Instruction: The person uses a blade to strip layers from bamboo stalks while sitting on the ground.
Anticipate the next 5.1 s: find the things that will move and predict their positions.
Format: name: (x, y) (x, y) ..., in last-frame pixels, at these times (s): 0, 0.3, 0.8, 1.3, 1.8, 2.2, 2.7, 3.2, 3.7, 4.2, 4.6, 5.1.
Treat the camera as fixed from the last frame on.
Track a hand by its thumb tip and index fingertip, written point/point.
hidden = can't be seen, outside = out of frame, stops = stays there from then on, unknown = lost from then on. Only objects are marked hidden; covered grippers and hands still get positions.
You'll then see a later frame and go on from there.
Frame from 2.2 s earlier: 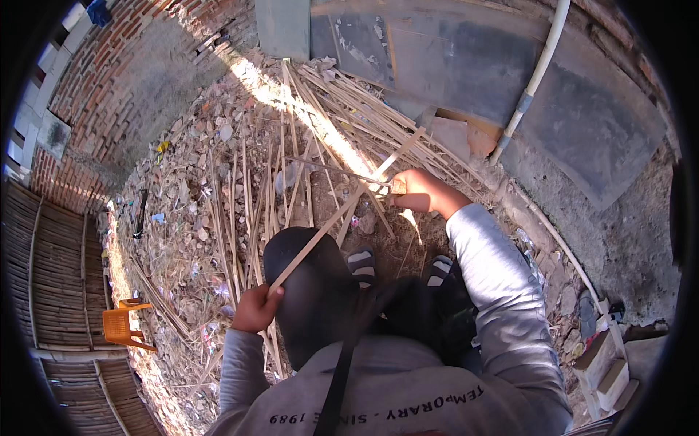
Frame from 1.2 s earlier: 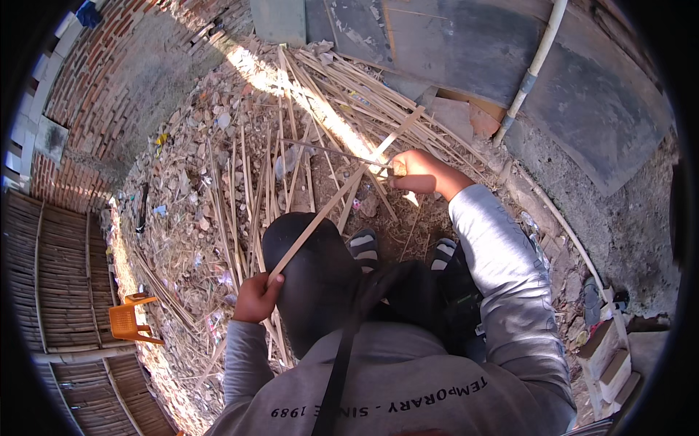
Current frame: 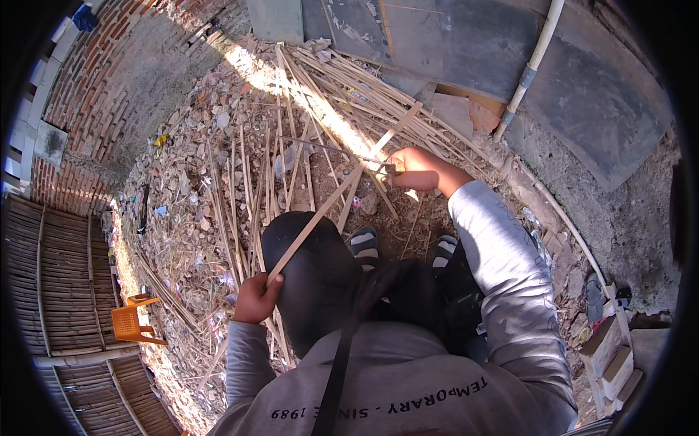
right hand: (391, 182)/(395, 174) (392, 181)/(397, 171) (400, 180)/(401, 173) (405, 179)/(399, 175) (406, 179)/(401, 172) (404, 179)/(401, 174) (404, 180)/(399, 174) (404, 180)/(399, 173) (397, 183)/(396, 172) (396, 183)/(396, 174) (396, 183)/(396, 175) (404, 177)/(400, 167)

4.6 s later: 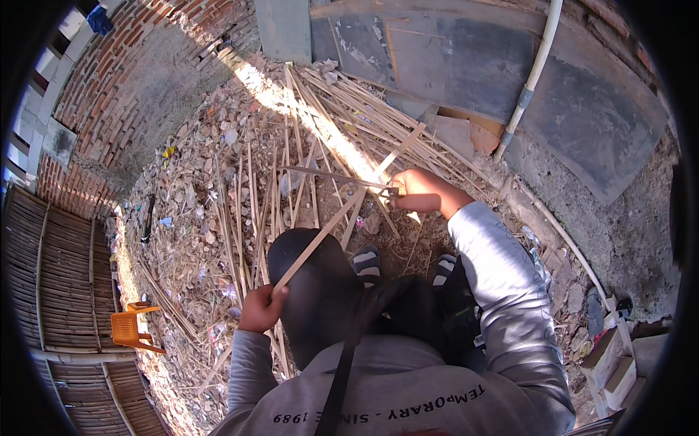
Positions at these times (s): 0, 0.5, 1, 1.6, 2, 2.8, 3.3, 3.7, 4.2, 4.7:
long-bladed knife: (354, 181) (360, 177) (362, 173) (343, 197) (348, 191) (370, 162) (364, 165) (365, 168) (340, 206) (344, 204)
right hand: (398, 203)/(398, 196) (405, 197)/(402, 187) (404, 196)/(401, 190) (395, 206)/(394, 198) (393, 202)/(398, 197) (403, 192)/(407, 180) (404, 192)/(403, 184) (405, 193)/(405, 183) (387, 209)/(387, 198) (391, 215)/(393, 204)

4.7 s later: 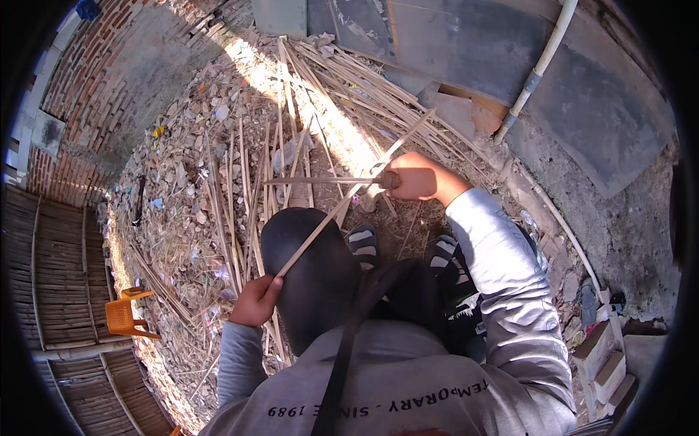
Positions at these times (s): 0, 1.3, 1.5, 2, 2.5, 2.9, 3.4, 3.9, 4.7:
long-bladed knife: (343, 181) (353, 155) (339, 176) (350, 156) stops
right hand: (393, 194)/(394, 182) (398, 180)/(400, 174) (390, 187)/(390, 179) (397, 179)/(400, 173) (398, 181)/(399, 175) stops

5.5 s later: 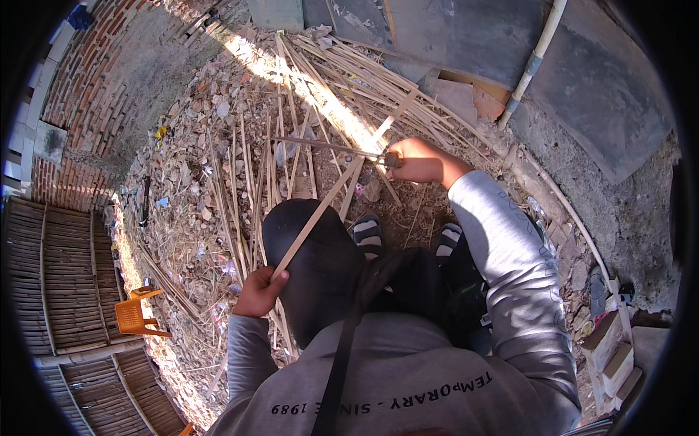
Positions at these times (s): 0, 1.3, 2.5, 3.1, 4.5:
long-bladed knife: hidden (342, 176) (404, 116) (417, 106) (344, 155)
left hand: (286, 273)/(280, 288) (283, 287)/(275, 299) (280, 278)/(275, 291) (280, 279)/(274, 293) (280, 296)/(276, 306)

